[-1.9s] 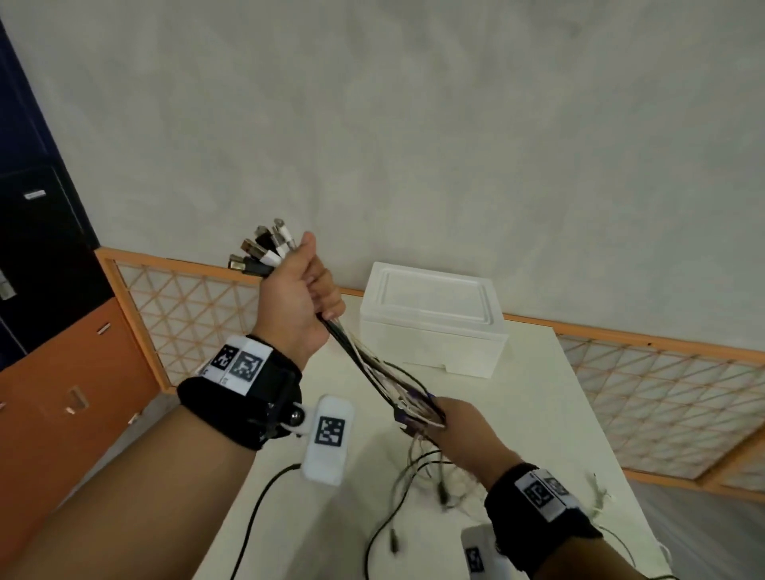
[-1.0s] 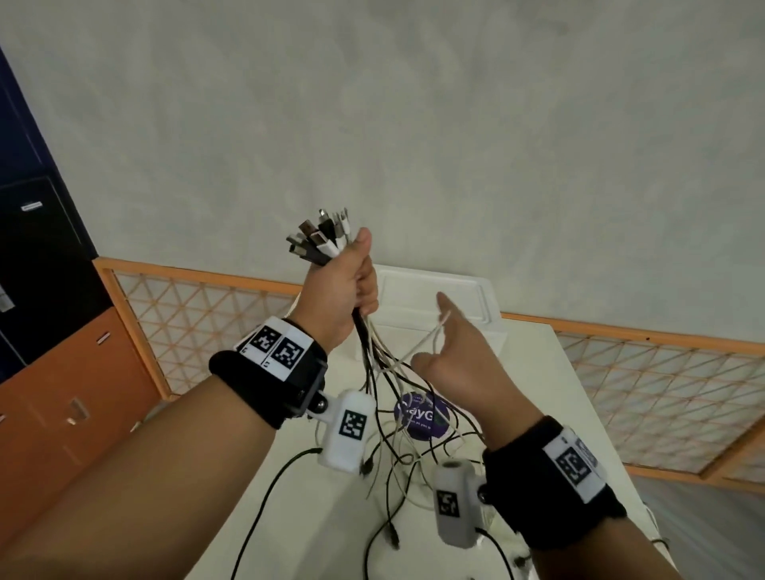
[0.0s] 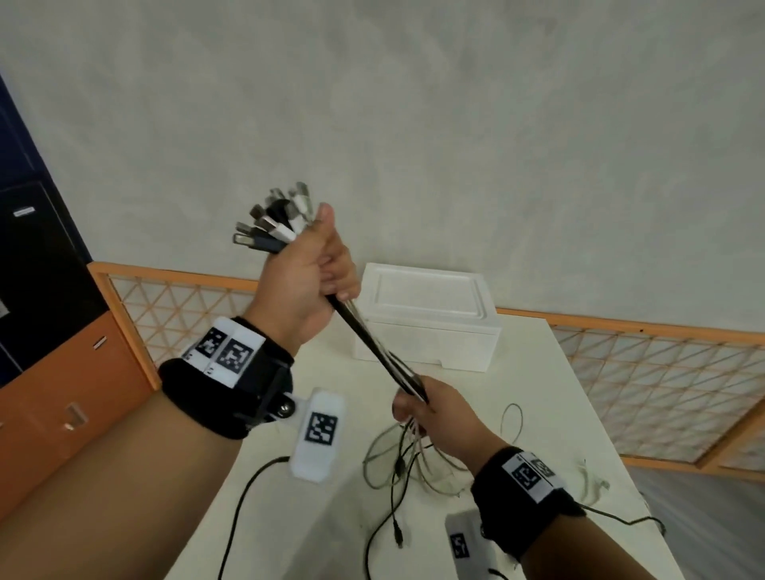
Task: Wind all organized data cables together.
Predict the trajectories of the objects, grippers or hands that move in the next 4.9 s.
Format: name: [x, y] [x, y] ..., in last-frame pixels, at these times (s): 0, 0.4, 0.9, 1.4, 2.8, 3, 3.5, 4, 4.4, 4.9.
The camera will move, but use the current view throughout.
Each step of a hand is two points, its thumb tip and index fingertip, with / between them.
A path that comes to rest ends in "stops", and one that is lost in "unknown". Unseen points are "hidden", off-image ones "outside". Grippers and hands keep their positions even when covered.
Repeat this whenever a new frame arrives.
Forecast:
bundle of black and white data cables: [373, 343] [364, 370] [380, 378] [376, 360] [414, 368] [417, 367] [379, 380] [383, 385] [375, 395] [375, 392]
left hand: [327, 204]/[320, 261] [301, 271]/[299, 302] [347, 273]/[348, 317] [383, 286]/[372, 343] [443, 410]/[422, 428] [454, 419]/[426, 446] [408, 352]/[426, 297] [394, 366]/[436, 301] [370, 373]/[395, 332] [404, 355]/[416, 365]
right hand: [397, 394]/[397, 403] [437, 380]/[455, 411] [422, 399]/[418, 341] [360, 373]/[369, 338] [414, 321]/[451, 340] [421, 314]/[457, 335] [390, 381]/[379, 364] [401, 408]/[401, 404] [417, 402]/[423, 405] [416, 387]/[436, 396]

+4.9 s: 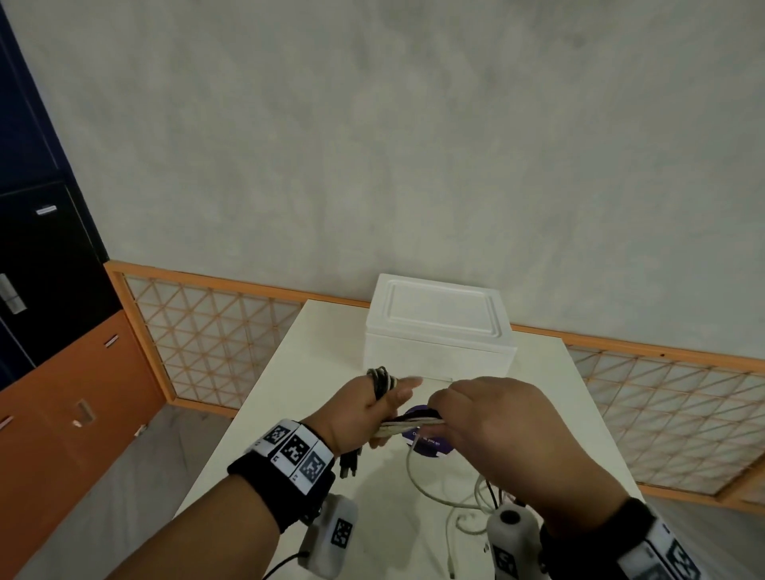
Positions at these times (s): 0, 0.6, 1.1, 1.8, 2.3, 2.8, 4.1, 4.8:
bundle of black and white data cables: [388, 419] [440, 425] [412, 417] [390, 414] [382, 415] [384, 422] [406, 417] [418, 416]
left hand: [420, 381]/[432, 390] [478, 466]/[453, 478] [457, 423]/[477, 428] [429, 407]/[455, 361] [413, 402]/[418, 353] [421, 414]/[407, 383] [434, 432]/[425, 431] [446, 443]/[437, 443]
right hand: [433, 418]/[454, 427] [446, 385]/[445, 385] [407, 408]/[410, 387] [423, 503]/[419, 492] [405, 464]/[399, 453] [419, 442]/[411, 423] [449, 417]/[427, 406] [432, 395]/[413, 376]

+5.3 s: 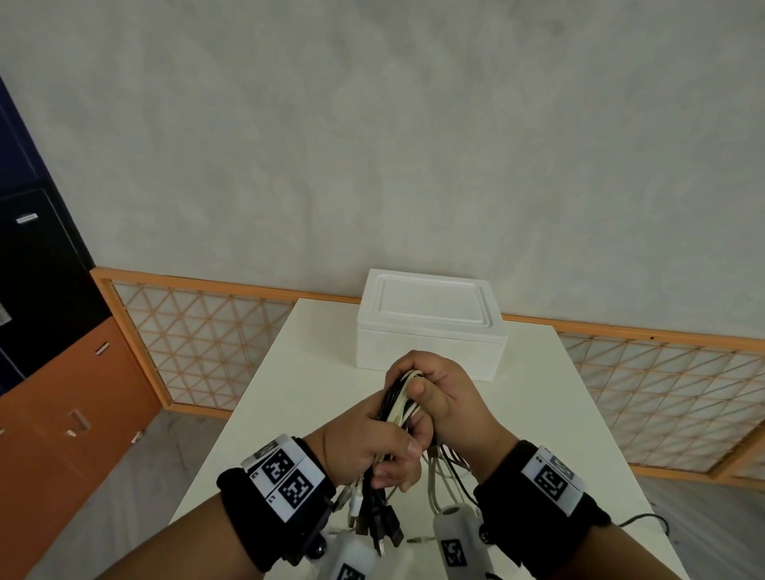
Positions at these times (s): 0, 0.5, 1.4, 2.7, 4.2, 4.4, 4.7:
bundle of black and white data cables: [394, 419] [369, 423] [362, 416] [376, 421] [377, 434] [382, 433] [372, 422]
left hand: [424, 448]/[417, 450] [400, 424]/[404, 414] [389, 449]/[373, 434] [357, 417]/[343, 431] [393, 436]/[441, 370] [398, 438]/[441, 362] [383, 421]/[406, 336]
right hand: [404, 372]/[388, 382] [397, 405]/[411, 394] [389, 437]/[368, 389] [369, 445]/[397, 420] unknown

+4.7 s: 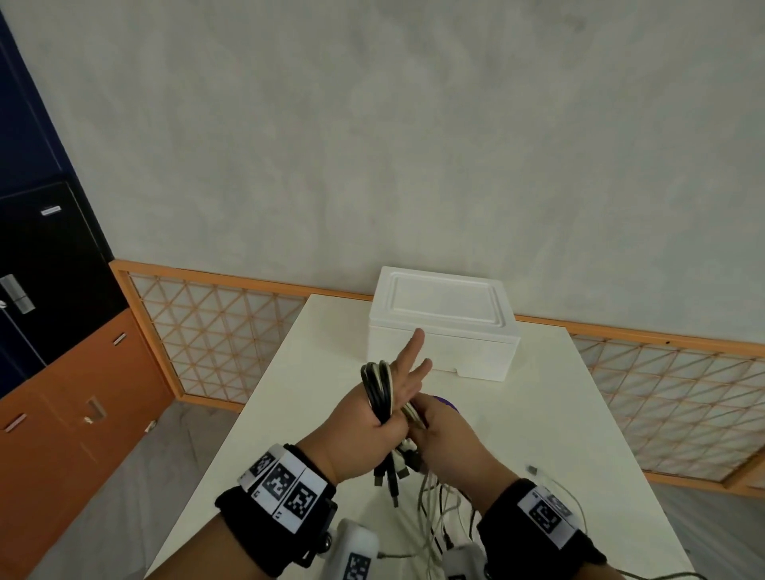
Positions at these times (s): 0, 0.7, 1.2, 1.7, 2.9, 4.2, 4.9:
bundle of black and white data cables: [387, 416] [396, 427] [364, 423] [368, 419] [407, 420] [401, 427] [381, 407]
left hand: [399, 416]/[424, 332] [375, 431]/[381, 435] [345, 408]/[352, 395] [329, 404]/[331, 415] [428, 432]/[479, 367] [428, 467]/[430, 465] [332, 399]/[325, 404]
right hand: [395, 418]/[390, 416] [416, 436]/[410, 354] [361, 419]/[377, 443] [387, 425]/[412, 436] [458, 433]/[446, 403] [420, 420]/[414, 413] [456, 434]/[466, 429]

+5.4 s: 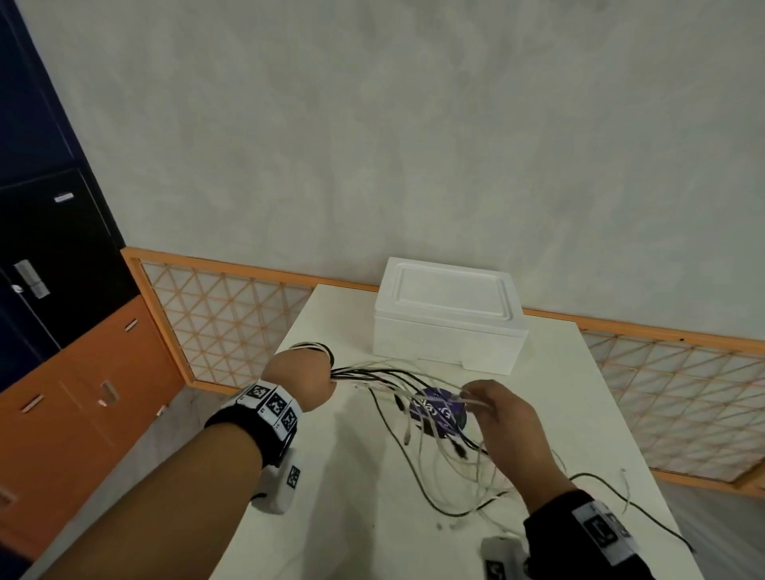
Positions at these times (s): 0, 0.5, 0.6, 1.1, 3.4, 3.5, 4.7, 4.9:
bundle of black and white data cables: [377, 383] [371, 371] [372, 370] [364, 368] [397, 396] [394, 397] [399, 430] [398, 426]
left hand: [327, 372]/[319, 377] [310, 350]/[297, 360] [305, 344]/[291, 354] [294, 351]/[289, 360] [431, 378]/[438, 336] [423, 383]/[434, 338] [447, 463]/[418, 434] [418, 438]/[414, 428]
right hand: [474, 402]/[463, 399] [543, 461]/[527, 455] [550, 460]/[541, 457] [533, 391]/[541, 395] [407, 422]/[396, 409] [400, 425]/[398, 420] [422, 413]/[405, 409] [414, 415]/[401, 402]

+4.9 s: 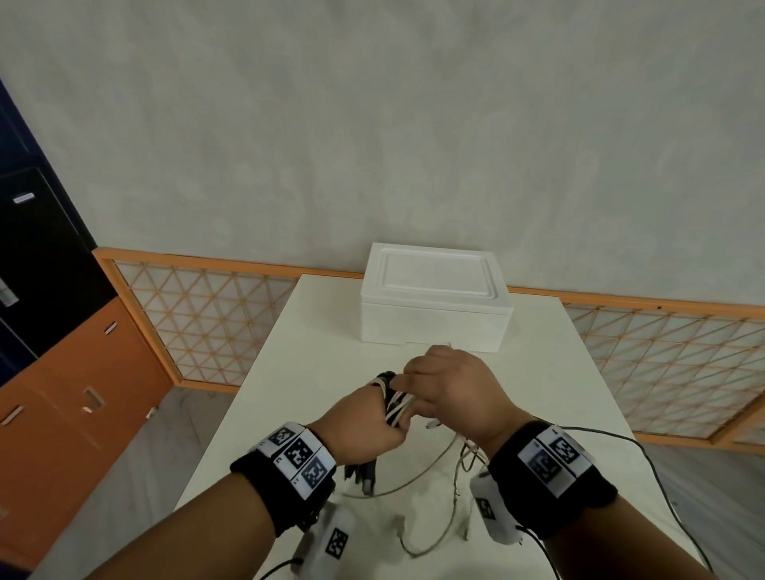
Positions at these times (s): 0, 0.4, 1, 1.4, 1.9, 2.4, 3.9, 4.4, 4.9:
bundle of black and white data cables: [390, 409] [342, 393] [323, 387] [301, 383] [299, 390] [339, 386] [383, 395] [352, 395] [359, 408]
left hand: [410, 419]/[406, 409] [320, 397]/[319, 399] [307, 394]/[315, 396] [285, 381]/[290, 385] [274, 396]/[283, 397] [334, 393]/[332, 389] [415, 399]/[431, 351] [377, 390]/[376, 348] [380, 408]/[386, 390]
right hand: [405, 397]/[391, 385] [453, 425]/[441, 408] [416, 436]/[437, 345] [405, 433]/[404, 408] [517, 464]/[512, 428] [373, 430]/[386, 425] [389, 410]/[373, 402] [358, 440]/[347, 435] [383, 452]/[386, 446]

